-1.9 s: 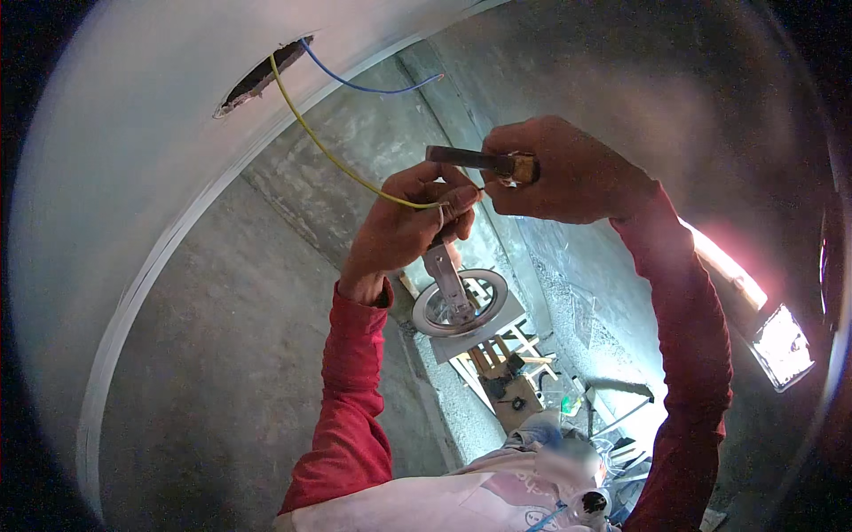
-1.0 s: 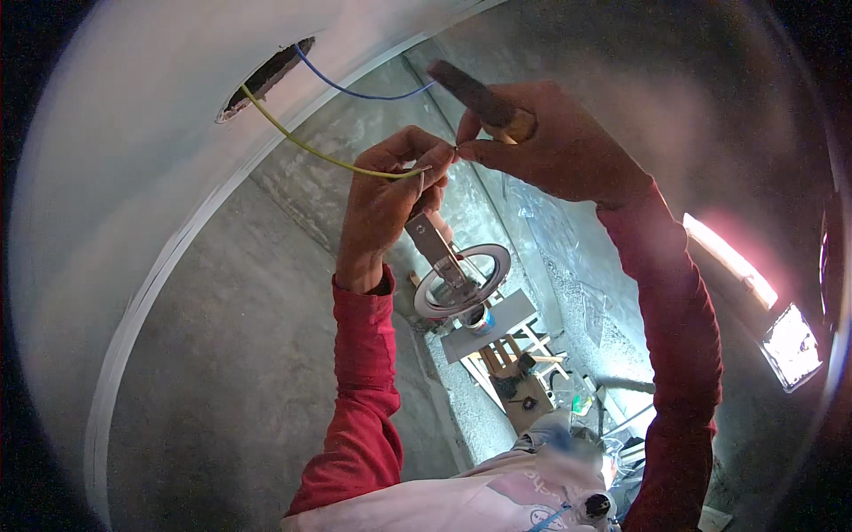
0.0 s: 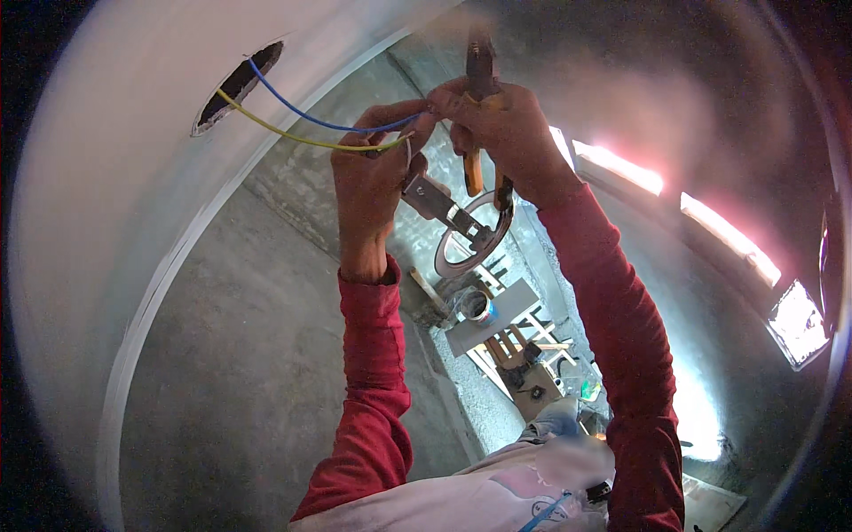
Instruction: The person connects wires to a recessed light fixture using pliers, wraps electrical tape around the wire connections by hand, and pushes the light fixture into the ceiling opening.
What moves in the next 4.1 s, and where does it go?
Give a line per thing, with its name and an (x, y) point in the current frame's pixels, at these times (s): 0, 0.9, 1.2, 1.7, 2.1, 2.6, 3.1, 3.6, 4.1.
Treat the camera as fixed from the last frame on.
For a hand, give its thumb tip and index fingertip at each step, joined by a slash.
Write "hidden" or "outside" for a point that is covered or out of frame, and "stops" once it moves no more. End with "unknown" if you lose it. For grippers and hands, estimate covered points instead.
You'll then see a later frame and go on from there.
yellow and black pliers: (483, 98) (482, 79) (499, 83) (489, 105) (497, 108) (520, 116) (514, 120) (516, 132) (516, 140)
metal recessed light fixture: (458, 222) (491, 219) (482, 225) (471, 232) (465, 254) (478, 259) (472, 245) (470, 257) (469, 262)
blue wire: (326, 125) (324, 129) (337, 126) (322, 136) (333, 134) (340, 132) (331, 140) (342, 134) (338, 138)
yellow wire: (304, 140) (299, 147) (305, 143) (302, 150) (304, 163) (305, 156) stops
left hand: (426, 116)/(419, 107) (425, 121)/(424, 118) (421, 117)/(421, 114) (421, 132)/(416, 120) (424, 132)/(423, 127) (430, 138)/(431, 129) (428, 138)/(421, 131) (437, 143)/(439, 136) (445, 146)/(439, 141)
right hand: (438, 97)/(434, 100) (437, 101)/(443, 111) (447, 83)/(445, 92) (442, 123)/(448, 116) (452, 125)/(454, 117) (460, 125)/(461, 123) (454, 130)/(454, 134) (464, 137)/(458, 145) (464, 147)/(459, 158)

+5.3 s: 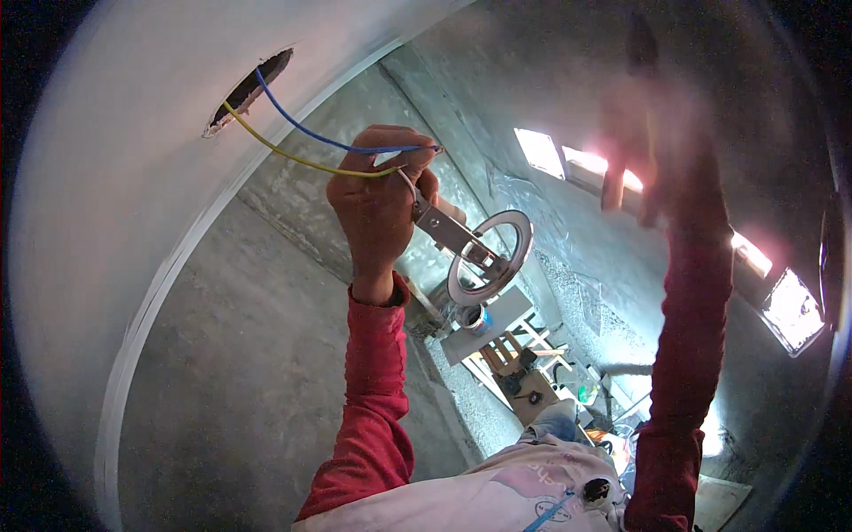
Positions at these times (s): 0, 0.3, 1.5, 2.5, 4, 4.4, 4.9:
yellow and black pliers: (639, 113) (618, 220) (531, 186) (529, 194) (499, 204) (519, 218) (541, 188)
metal recessed light fixture: (469, 246) (467, 249) (469, 248) (470, 249) (468, 225) (472, 211) (459, 256)
yellow wire: (301, 161) (299, 165) (301, 167) (301, 167) (309, 159) (306, 173) (293, 186)
left hand: (430, 150)/(419, 142) (429, 152)/(421, 147) (435, 155)/(420, 147) (429, 159)/(427, 151) (438, 138)/(427, 133) (423, 159)/(434, 158) (426, 189)/(428, 187)
right hand: (636, 99)/(603, 94) (635, 190)/(607, 193) (521, 217)/(547, 194) (527, 224)/(537, 211) (500, 233)/(517, 232) (526, 252)/(531, 236) (566, 192)/(566, 174)

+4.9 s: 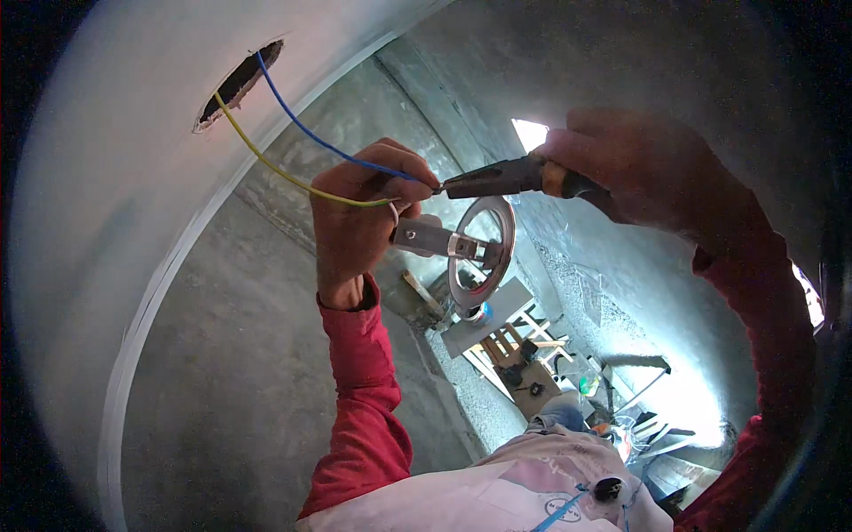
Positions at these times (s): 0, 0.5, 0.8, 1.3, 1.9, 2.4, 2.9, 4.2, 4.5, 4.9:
yellow and black pliers: (543, 176) (534, 138) (480, 121) (484, 130) (488, 131) (525, 91) (479, 173) (489, 135) (510, 132) (473, 160)
metal recessed light fixture: (459, 246) (474, 255) (469, 264) (464, 274) (464, 266) (471, 250) (468, 254) (449, 249) (473, 246) (479, 237)
blue wire: (333, 149) (331, 153) (324, 154) (329, 151) (314, 157) (324, 143) (312, 139) (340, 121) (346, 116) (350, 100)
yellow wire: (288, 177) (296, 177) (288, 175) (289, 178) (280, 176) (289, 166) (284, 161) (289, 152) (296, 147) (299, 132)
left hand: (425, 177)/(426, 175) (432, 171)/(427, 173) (424, 178)/(418, 179) (433, 186)/(421, 177) (420, 173)/(415, 174) (423, 155)/(418, 154) (406, 153)/(402, 148) (424, 143)/(419, 142) (433, 144)/(427, 141) (436, 131)/(438, 123)
right hand: (569, 179)/(568, 162) (491, 173)/(501, 157) (447, 168)/(469, 166) (444, 178)/(454, 189) (447, 167)/(465, 174) (460, 134)/(463, 106) (453, 183)/(450, 155) (440, 184)/(461, 174) (456, 164)/(466, 131) (477, 164)/(466, 126)

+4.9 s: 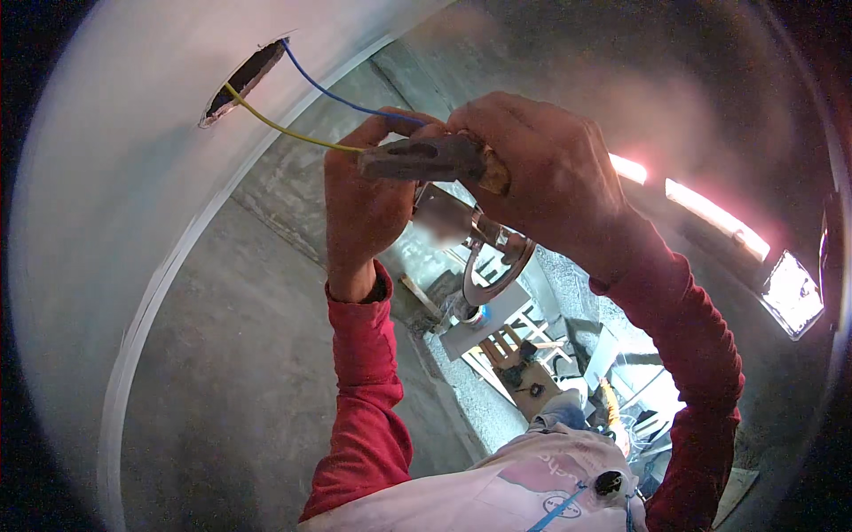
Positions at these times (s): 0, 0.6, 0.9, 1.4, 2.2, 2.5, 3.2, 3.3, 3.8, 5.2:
yellow and black pliers: (469, 160) (407, 198) (471, 113) (494, 138) (463, 136) (468, 131) (498, 124) (499, 132) (560, 124) (491, 173)
metal recessed light fixture: (477, 237) (441, 262) (436, 258) (448, 245) (443, 253) (433, 268) (457, 249) (456, 252) (464, 238) (447, 293)
blue wire: (346, 102) (321, 129) (307, 137) (315, 126) (306, 133) (313, 137) (325, 138) (326, 146) (319, 141) (292, 143)
yellow wire: (296, 134) (282, 162) (275, 160) (279, 151) (279, 149) (280, 157) (285, 153) (286, 161) (282, 154) (255, 152)
left hand: (431, 132)/(433, 124) (398, 166)/(397, 166) (389, 155)/(391, 161) (397, 149)/(397, 148) (381, 151)/(372, 139) (401, 165)/(384, 146) (434, 165)/(422, 143) (432, 169)/(423, 150) (425, 153)/(419, 143) (366, 170)/(352, 154)
right hand: (473, 164)/(462, 126) (431, 174)/(426, 153) (412, 163)/(434, 169) (450, 151)/(452, 132) (415, 158)/(426, 138) (412, 168)/(420, 152) (442, 160)/(447, 164) (445, 166)/(443, 169) (572, 118)/(538, 136) (471, 193)/(470, 161)

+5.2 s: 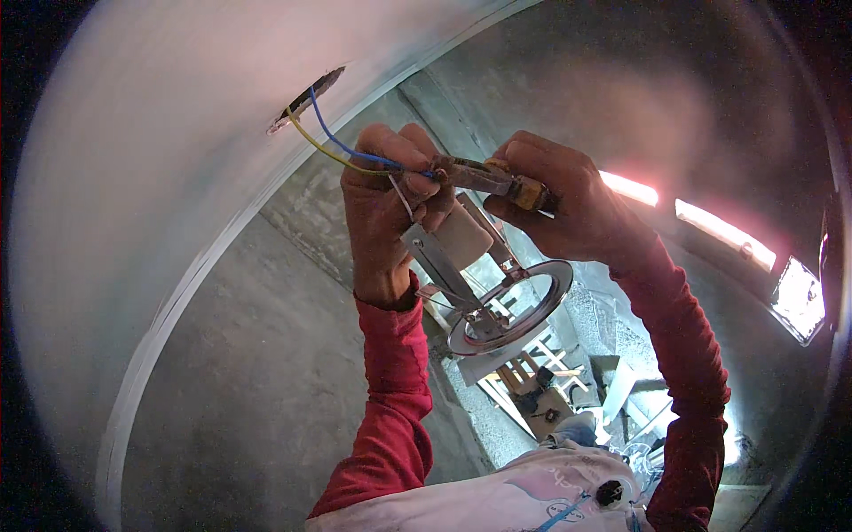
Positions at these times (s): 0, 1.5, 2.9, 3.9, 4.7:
yellow and black pliers: (516, 189) (571, 140) (547, 135) (555, 132) (553, 125)
metal recessed light fixture: (482, 279) (501, 224) (510, 177) (511, 259) (506, 248)
blue wire: (354, 153) (381, 134) stops
yellow wire: (330, 154) (351, 143) (352, 135) (345, 147) (345, 148)
left hand: (422, 175)/(408, 164) (464, 137)/(450, 131) (463, 108)/(448, 105) (446, 140)/(448, 138) (447, 137)/(446, 136)
right hand: (500, 206)/(500, 178) (599, 152)/(584, 124) (572, 157)/(567, 134) (566, 139)/(564, 111) (572, 137)/(569, 114)

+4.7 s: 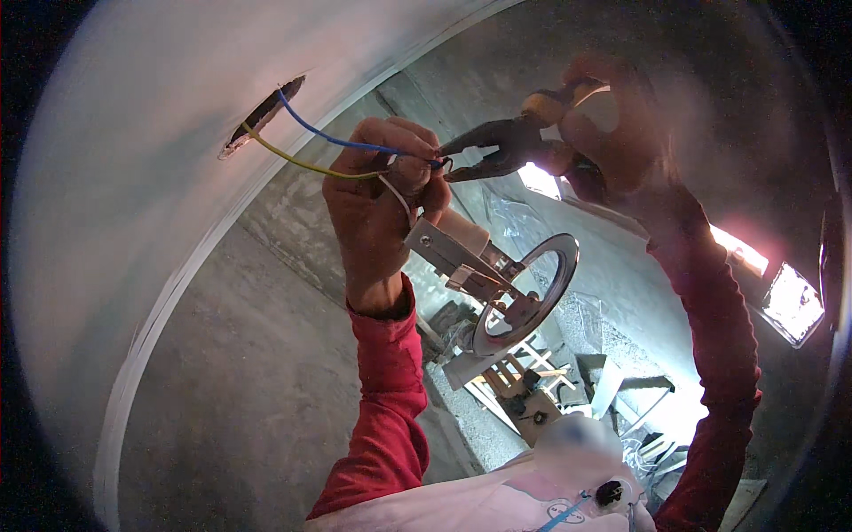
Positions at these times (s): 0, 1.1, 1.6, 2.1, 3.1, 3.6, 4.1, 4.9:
yellow and black pliers: (543, 133) (546, 132) (544, 132) (542, 138) (535, 148) (528, 173) (675, 336) (582, 515)
metal recessed light fixture: (491, 277) (502, 254) (496, 255) (494, 254) (501, 276) (500, 306) (366, 240) hidden
blue wire: (346, 144) (354, 138) (350, 137) (355, 133) (367, 134) (358, 159) hidden hidden
yellow wire: (309, 166) (313, 159) (310, 158) (311, 162) (313, 187) (312, 191) hidden hidden
left hand: (424, 152)/(424, 148) (429, 139)/(422, 140) (424, 142)/(422, 142) (429, 143)/(427, 141) (403, 218)/(420, 185) (434, 214)/(435, 174) (342, 211)/(348, 184) unknown
right hand: (563, 145)/(562, 121) (561, 137)/(562, 120) (559, 137)/(563, 123) (555, 138)/(536, 120) (555, 162)/(534, 137) (540, 179)/(524, 158) (663, 339)/(669, 336) (583, 509)/(579, 523)

